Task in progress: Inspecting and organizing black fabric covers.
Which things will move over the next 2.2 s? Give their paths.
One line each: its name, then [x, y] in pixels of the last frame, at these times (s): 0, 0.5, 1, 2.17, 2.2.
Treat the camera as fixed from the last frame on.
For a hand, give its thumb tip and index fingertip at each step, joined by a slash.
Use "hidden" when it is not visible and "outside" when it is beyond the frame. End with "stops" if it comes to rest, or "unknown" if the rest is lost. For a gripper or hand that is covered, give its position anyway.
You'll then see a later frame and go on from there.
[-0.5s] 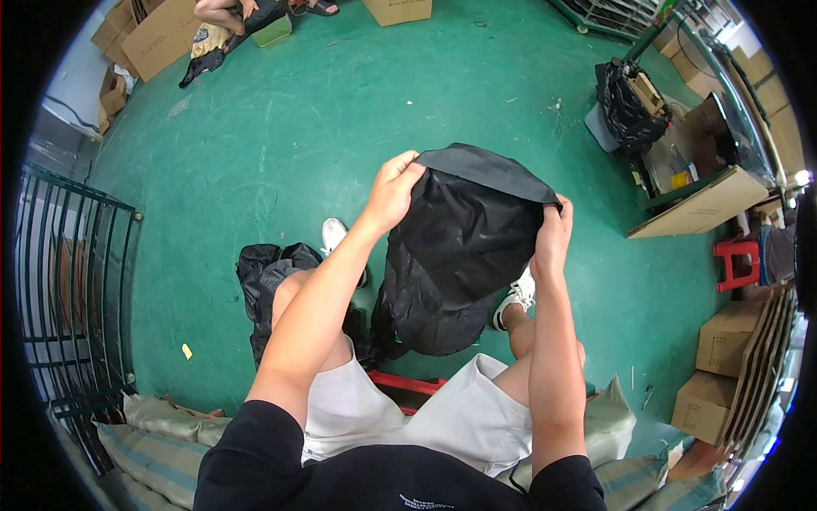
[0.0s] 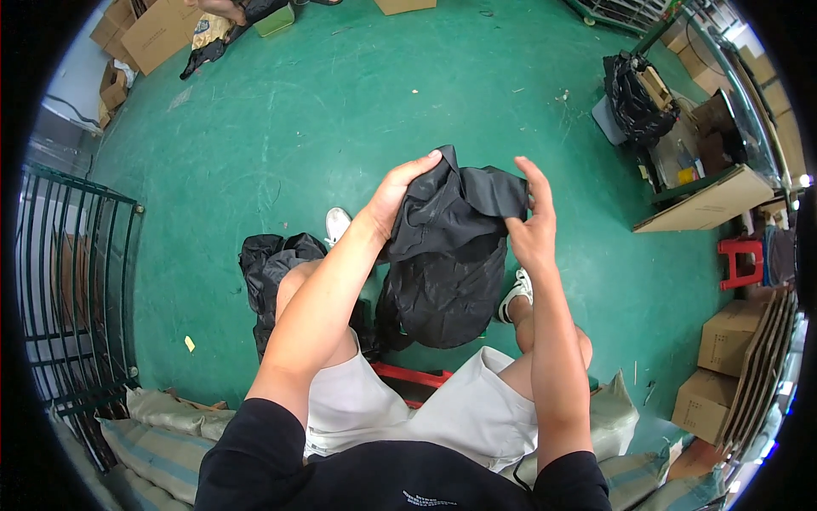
black fabric cover: [452, 212] [453, 231] [468, 225] [472, 217] [473, 214]
left hand: [435, 153]/[455, 175] [400, 146]/[415, 167] [412, 145]/[440, 165] [392, 157]/[426, 151] [384, 144]/[420, 147]
right hand: [516, 209]/[516, 169] [533, 207]/[523, 197] [552, 202]/[523, 189] [594, 208]/[554, 180] [599, 216]/[550, 177]

